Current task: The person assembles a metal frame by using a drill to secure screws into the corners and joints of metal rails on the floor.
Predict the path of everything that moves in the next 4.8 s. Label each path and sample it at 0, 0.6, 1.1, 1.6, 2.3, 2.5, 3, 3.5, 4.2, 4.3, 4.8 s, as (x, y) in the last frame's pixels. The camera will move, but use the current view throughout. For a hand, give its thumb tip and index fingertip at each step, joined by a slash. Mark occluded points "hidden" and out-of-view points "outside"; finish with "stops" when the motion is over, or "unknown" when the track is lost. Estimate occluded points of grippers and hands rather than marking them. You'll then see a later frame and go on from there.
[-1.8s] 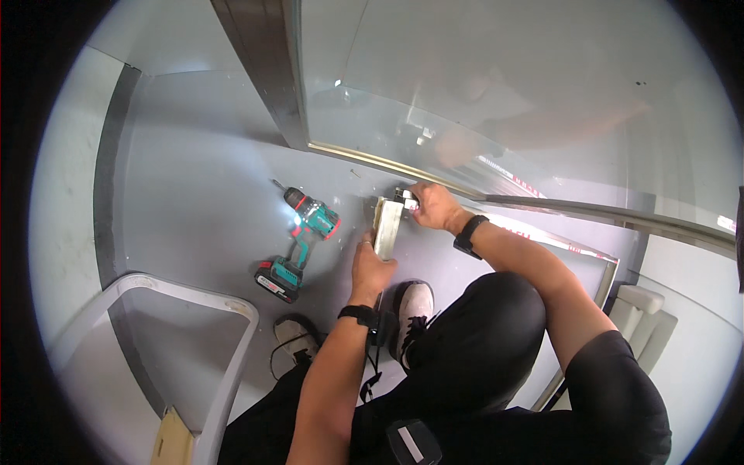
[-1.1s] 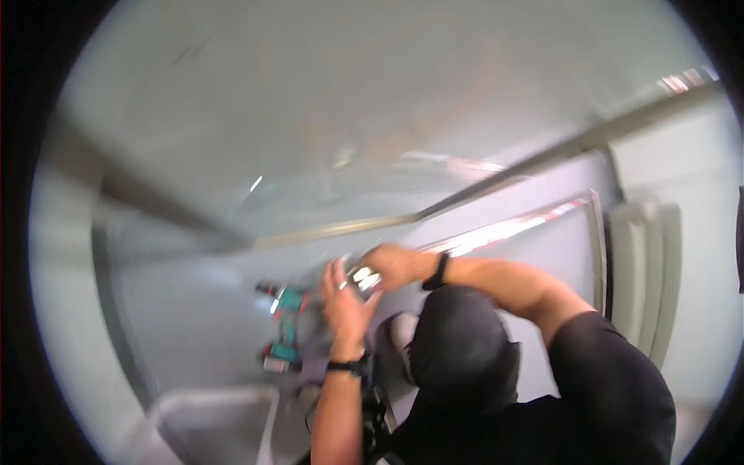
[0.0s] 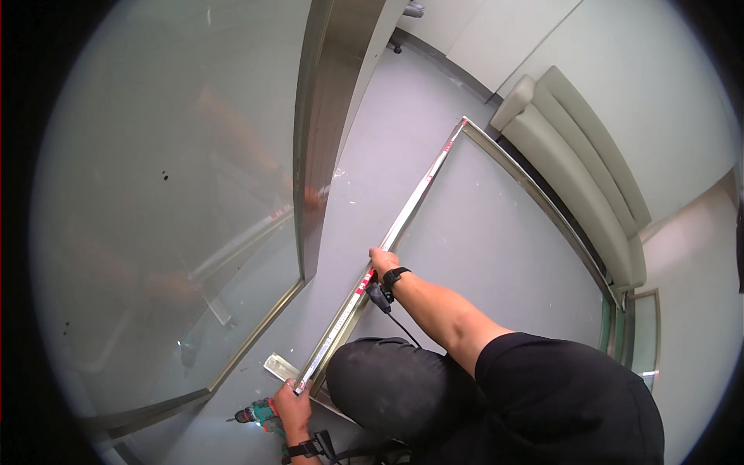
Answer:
long metal rail with red and white labels: (389, 241) (386, 243) (378, 240) (375, 235) (368, 230) (374, 222) (384, 236) stops
left hand: (307, 385)/(299, 384) (311, 397)/(285, 373) (312, 380)/(280, 355) (298, 376)/(272, 349) (313, 397)/(276, 378) (309, 390)/(279, 373) (285, 380)/(283, 376) (294, 378)/(291, 370) (295, 372)/(293, 369) stops
right hand: (373, 249)/(372, 258) (368, 254)/(365, 257) (366, 250)/(362, 253) (361, 243)/(357, 244) (381, 224)/(351, 231) (383, 223)/(354, 227) (362, 244)/(360, 251) (365, 244)/(363, 249) stops

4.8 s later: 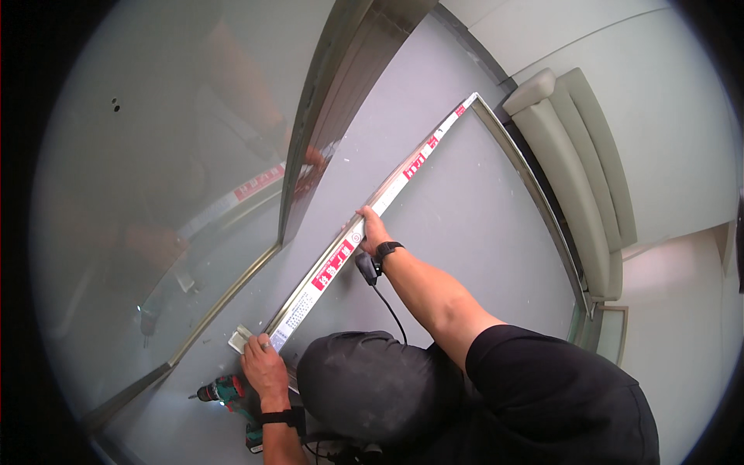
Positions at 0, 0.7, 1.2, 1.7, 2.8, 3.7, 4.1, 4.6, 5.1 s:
long metal rail with red and white labels: (380, 203) (378, 201) (380, 199) (359, 225) (330, 239) (334, 238) (334, 241) (329, 246) (333, 242)
metal channel rail with white sealant edges: (292, 379) (292, 379) (292, 379) (321, 411) (309, 398) (302, 399) stops
left hand: (264, 345)/(264, 343) (267, 347)/(260, 336) (266, 343)/(262, 333) (271, 339)/(270, 331) (276, 353)/(261, 351) (275, 365)/(257, 353) (282, 360)/(252, 348) (268, 355)/(262, 352) (271, 351)/(265, 351)
right hand: (357, 208)/(354, 213) (355, 207)/(351, 210) (356, 210)/(363, 207) (300, 323)/(284, 317) (290, 304)/(268, 303) (295, 306)/(273, 306) (293, 312)/(277, 305) (280, 325)/(275, 312) (280, 320)/(280, 304)

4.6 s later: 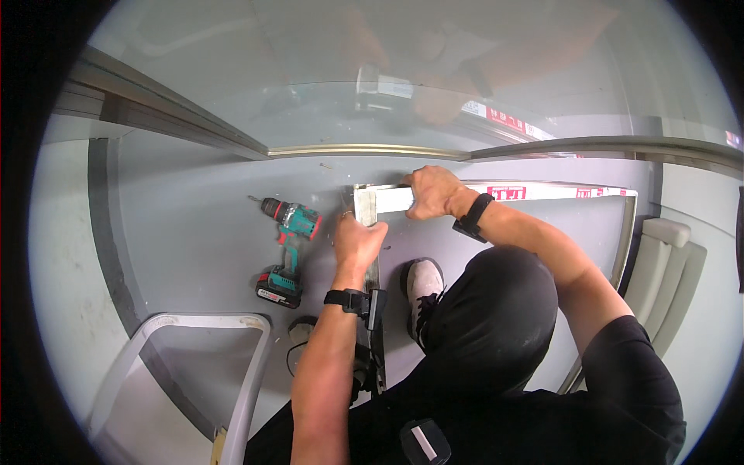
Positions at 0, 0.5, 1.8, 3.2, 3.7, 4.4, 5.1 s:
long metal rail with red and white labels: (514, 192) (517, 192) hidden (612, 248) (587, 226) (565, 208) (561, 202)
metal channel rail with white sealant edges: (372, 285) (376, 285) (434, 264) (409, 426) (452, 387) (454, 375) (453, 376)
left hand: (374, 224)/(366, 217) (379, 224)/(369, 219) (459, 286)/(402, 232) (527, 365)/(468, 296) (343, 289)/(339, 284) (349, 250)/(346, 246) (257, 190)/(254, 192)
right hand: (411, 210)/(412, 197) (412, 207)/(421, 195) (482, 266)/(433, 205) (552, 320)/(508, 260) (542, 303)/(505, 240) stops

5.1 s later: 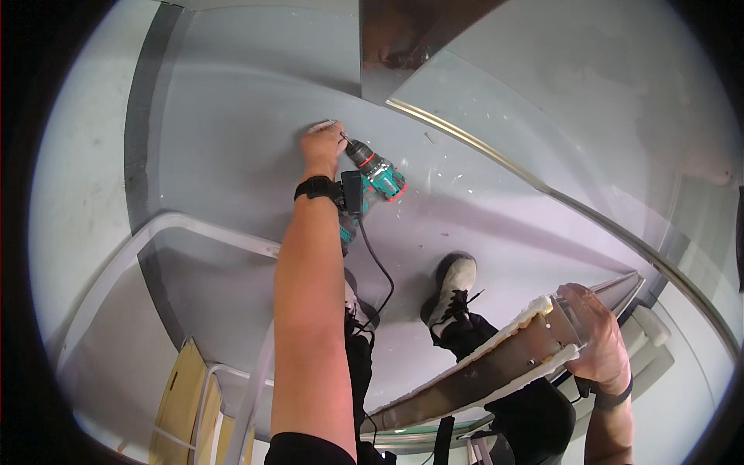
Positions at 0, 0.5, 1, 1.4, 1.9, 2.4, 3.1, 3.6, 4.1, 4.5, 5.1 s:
teal and red cordless drill: (372, 186) (372, 186) (355, 185) (352, 305) (397, 424) (343, 244) (342, 212) stops
long metal rail with red and white labels: (611, 291) (610, 286) (616, 304) (628, 329) (633, 324) (631, 320) (612, 290) (605, 292) (615, 307) (626, 315) (627, 313)
metal channel rail with white sealant edges: (479, 374) (475, 374) (482, 378) (485, 379) (484, 376) (484, 378) (482, 373) (475, 361) (473, 364) (485, 361) (493, 355)
left hand: (341, 124)/(335, 124) (336, 127)/(334, 127) (353, 213)/(339, 178) (386, 308)/(357, 291) (405, 416)/(399, 395) (355, 272)/(329, 244) (346, 138)/(345, 126) (362, 127)/(361, 126) (509, 301)/(509, 297) (518, 297)/(518, 290) (519, 292)/(516, 285)
right hand: (564, 352)/(564, 292) (565, 348)/(562, 288) (563, 345)/(563, 288) (566, 343)/(566, 288) (563, 338)/(562, 285) (568, 339)/(568, 288) (563, 347)/(564, 290) (554, 339)/(554, 279) (554, 328)/(554, 272) stops

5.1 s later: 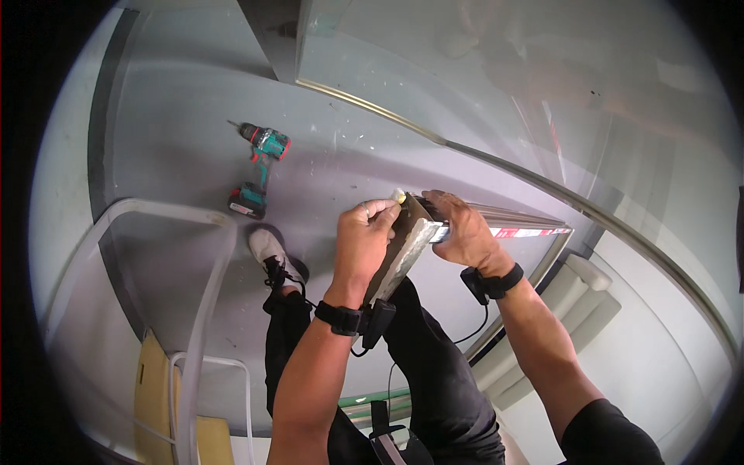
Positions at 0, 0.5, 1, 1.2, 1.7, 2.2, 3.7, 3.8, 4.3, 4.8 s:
teal and red cordless drill: (260, 166) (260, 166) (260, 166) (260, 166) (259, 160) (243, 202) (315, 261) (315, 261) (305, 234) (304, 235)
long metal rail with red and white labels: (511, 223) (508, 224) (510, 224) (507, 222) (496, 209) (512, 224) stops
metal channel rail with white sealant edges: (392, 270) (398, 268) (398, 266) (382, 271) (377, 274) (371, 285) stops
left hand: (397, 208)/(397, 206) (399, 203)/(394, 207) (394, 215)/(393, 204) (364, 213)/(352, 195) (272, 179)/(250, 157) (260, 201)/(246, 190) (335, 270)/(324, 244) (334, 270)/(323, 243) (324, 237)/(319, 234) (326, 253)/(318, 242)

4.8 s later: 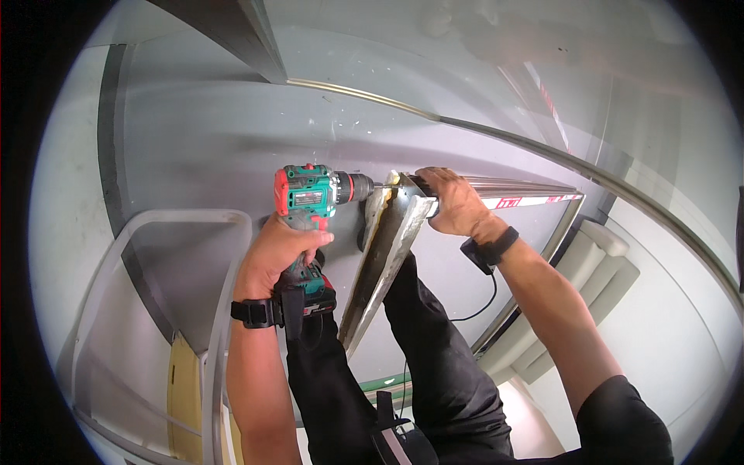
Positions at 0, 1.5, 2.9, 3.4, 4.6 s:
teal and red cordless drill: (307, 223) (312, 225) (322, 227) (303, 219) (317, 218)
left hand: (331, 237)/(323, 228) (336, 233)/(325, 228) (349, 231)/(338, 229) (331, 219)/(323, 219) (337, 233)/(326, 224)

